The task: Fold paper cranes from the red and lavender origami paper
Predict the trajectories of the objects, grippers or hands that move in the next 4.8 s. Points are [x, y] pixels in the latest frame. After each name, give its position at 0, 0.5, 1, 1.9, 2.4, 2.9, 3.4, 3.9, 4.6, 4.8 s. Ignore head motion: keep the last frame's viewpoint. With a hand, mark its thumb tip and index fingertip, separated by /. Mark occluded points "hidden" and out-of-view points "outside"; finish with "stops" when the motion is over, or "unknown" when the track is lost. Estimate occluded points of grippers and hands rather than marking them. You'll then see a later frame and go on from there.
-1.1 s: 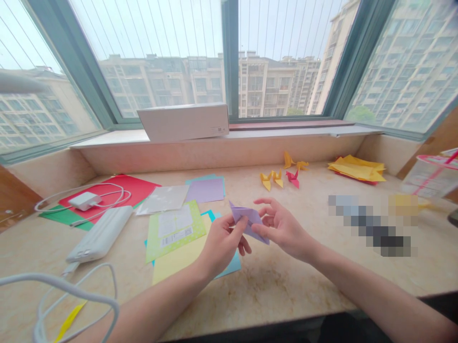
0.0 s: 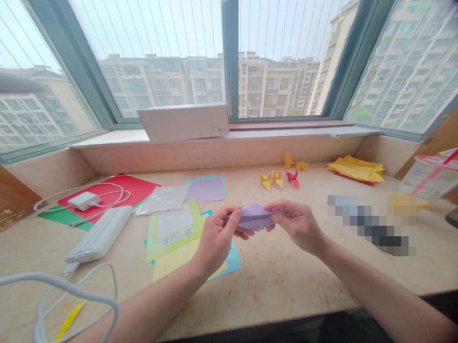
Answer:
partly folded lavender paper crane: [254, 217] [256, 218] [255, 228] [253, 225] [252, 224] [253, 234] [251, 231] [251, 229] stops
left hand: [245, 210]/[246, 213] [246, 214]/[243, 224] [254, 229]/[260, 227] [252, 221]/[255, 227] [251, 221]/[254, 227] [253, 219]/[260, 231] [254, 222]/[256, 229] [259, 227]/[259, 227] [260, 225]/[259, 224] [252, 216]/[256, 226]

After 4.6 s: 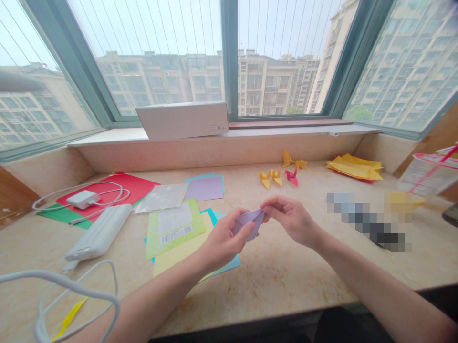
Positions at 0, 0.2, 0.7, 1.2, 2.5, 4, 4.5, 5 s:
partly folded lavender paper crane: [250, 223] [251, 224] [248, 218] [259, 251] [262, 247] [264, 236] stops
left hand: [259, 222]/[258, 221] [251, 213]/[255, 223] [248, 217]/[250, 220] [254, 219]/[253, 233] [253, 217]/[254, 227] [250, 215]/[250, 227] stops
right hand: [264, 209]/[261, 211] [264, 210]/[261, 211] [263, 212]/[257, 203] [254, 224]/[247, 223] [255, 223]/[247, 221] [256, 225]/[247, 223] stops

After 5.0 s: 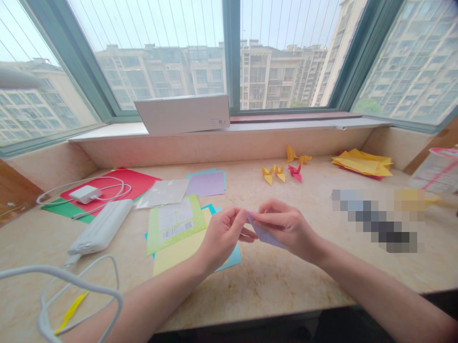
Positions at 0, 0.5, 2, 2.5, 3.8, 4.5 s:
partly folded lavender paper crane: [266, 232] [257, 213] [257, 208] [258, 209] [257, 207] [261, 220]
left hand: [251, 211]/[253, 222] [239, 202]/[241, 209] [248, 215]/[243, 231] [245, 213]/[241, 230] [249, 212]/[242, 228] [252, 217]/[257, 204]
right hand: [258, 226]/[247, 222] [255, 223]/[250, 201] [271, 199]/[266, 196] [276, 195]/[270, 200] [277, 194]/[271, 201] [270, 194]/[269, 203]

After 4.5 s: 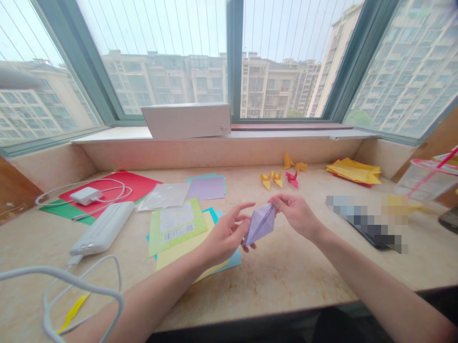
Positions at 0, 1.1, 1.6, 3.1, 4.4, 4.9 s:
partly folded lavender paper crane: [261, 222] [254, 213] [253, 217] [251, 220] [259, 209] [259, 206]
left hand: [253, 219]/[257, 208] [252, 220]/[258, 210] [250, 218]/[255, 215] [249, 210]/[249, 211] [241, 211]/[245, 214] [238, 208]/[241, 213]
right hand: [270, 198]/[268, 206] [262, 216]/[251, 206] [263, 217]/[257, 219] [260, 218]/[257, 224] [271, 204]/[266, 203] [275, 199]/[274, 203]

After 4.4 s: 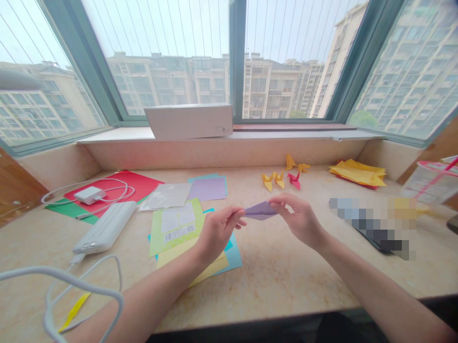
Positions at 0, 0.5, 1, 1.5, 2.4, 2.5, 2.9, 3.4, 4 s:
partly folded lavender paper crane: [260, 211] [260, 207] [256, 211] [256, 212] [255, 224] [258, 225] [254, 225] [252, 225] [253, 216]
left hand: [242, 212]/[246, 215] [239, 209]/[242, 215] [245, 209]/[243, 207] [251, 211]/[250, 222] [248, 233]/[258, 231] [247, 231]/[256, 232] [248, 230]/[253, 235] [249, 231]/[253, 236] [246, 219]/[249, 211]
right hand: [273, 205]/[268, 205] [276, 201]/[276, 204] [271, 204]/[270, 208] [268, 207]/[265, 212] [264, 217]/[260, 219] [264, 217]/[258, 215] [260, 233]/[255, 233] [257, 231]/[257, 235] [259, 221]/[258, 224]

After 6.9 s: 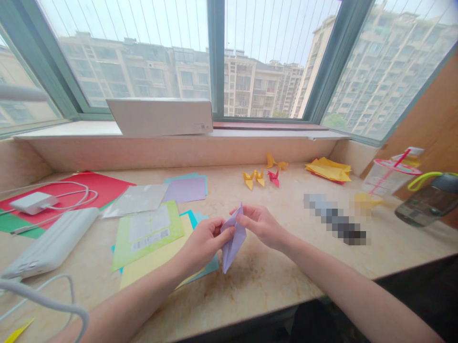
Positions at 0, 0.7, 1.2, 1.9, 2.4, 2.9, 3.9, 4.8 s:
partly folded lavender paper crane: [233, 237] [234, 225] [236, 225] [231, 235] [221, 218] [227, 214] [228, 214] [232, 219]
left hand: [239, 228]/[234, 239] [241, 231]/[240, 237] [243, 235]/[242, 248] [236, 224]/[240, 233] [219, 207]/[228, 212] [222, 211]/[231, 208] [222, 211]/[235, 212] [238, 231]/[240, 222]
right hand: [236, 217]/[229, 219] [242, 205]/[238, 210] [247, 202]/[239, 211] [244, 206]/[233, 205] [234, 223]/[227, 215] [238, 220]/[227, 209] [236, 222]/[232, 211] [242, 214]/[237, 214]

